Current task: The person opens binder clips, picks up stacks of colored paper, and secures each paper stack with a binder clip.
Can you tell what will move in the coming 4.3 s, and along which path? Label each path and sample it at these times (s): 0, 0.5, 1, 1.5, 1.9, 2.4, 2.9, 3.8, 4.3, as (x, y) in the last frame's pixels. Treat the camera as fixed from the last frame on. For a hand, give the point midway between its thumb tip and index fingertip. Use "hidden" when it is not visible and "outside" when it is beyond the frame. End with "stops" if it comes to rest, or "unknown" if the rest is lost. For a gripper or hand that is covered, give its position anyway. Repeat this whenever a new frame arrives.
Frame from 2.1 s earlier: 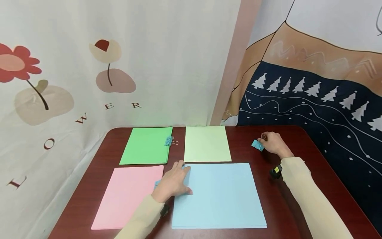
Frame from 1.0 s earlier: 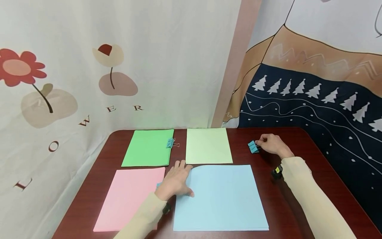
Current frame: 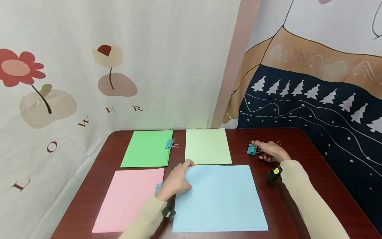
light blue paper stack: (219, 197) (222, 199) (218, 196) (218, 195) (215, 188) (208, 173) (204, 166) stops
blue binder clip: (252, 149) (255, 149) (254, 148) (255, 149) (255, 149) (253, 151) (251, 154) (245, 157) (242, 158)
left hand: (185, 177) (182, 171) (187, 178) (186, 173) (181, 167) (174, 157) (169, 151) stops
right hand: (252, 148) (253, 149) (256, 149) (258, 151) (258, 152) (259, 155) (257, 157) (252, 162) (248, 162)

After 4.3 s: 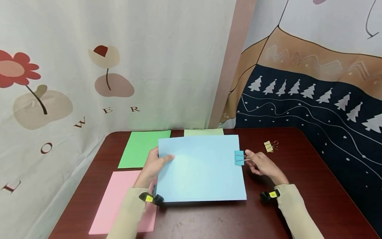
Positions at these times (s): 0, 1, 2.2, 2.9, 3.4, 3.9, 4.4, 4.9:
light blue paper stack: (201, 168) (203, 171) (211, 191) (213, 197) stops
blue binder clip: (239, 158) (241, 162) (247, 179) (250, 183) stops
left hand: (167, 153) (169, 155) (174, 174) (170, 182) (171, 168) (180, 154) (189, 145) (190, 143)
right hand: (246, 161) (243, 164) (251, 181) (252, 184) (252, 167) (257, 149) (265, 143) (271, 141)

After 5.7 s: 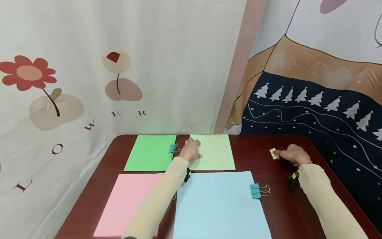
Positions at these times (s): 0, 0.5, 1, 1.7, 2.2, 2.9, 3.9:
yellow binder clip: (275, 153) (274, 154) (272, 154) (270, 154) (269, 154) (269, 151) (266, 146)
left hand: (196, 150) (196, 150) (194, 152) (193, 154) (193, 154) (194, 155) (190, 145)
right hand: (277, 156) (276, 154) (273, 153) (269, 153) (269, 154) (270, 151) (267, 147)

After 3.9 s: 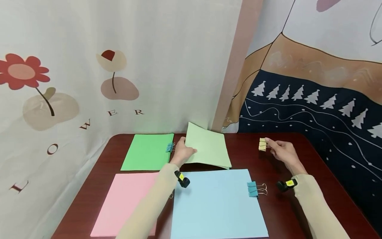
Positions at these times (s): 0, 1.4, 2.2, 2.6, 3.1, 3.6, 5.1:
yellow binder clip: (263, 145) (242, 144) (236, 147) (234, 148) (233, 149) (230, 149) (228, 147)
left hand: (187, 144) (178, 146) (182, 148) (183, 149) (185, 151) (181, 151) (184, 154)
right hand: (264, 145) (243, 143) (236, 145) (235, 147) (233, 147) (230, 149) (228, 146)

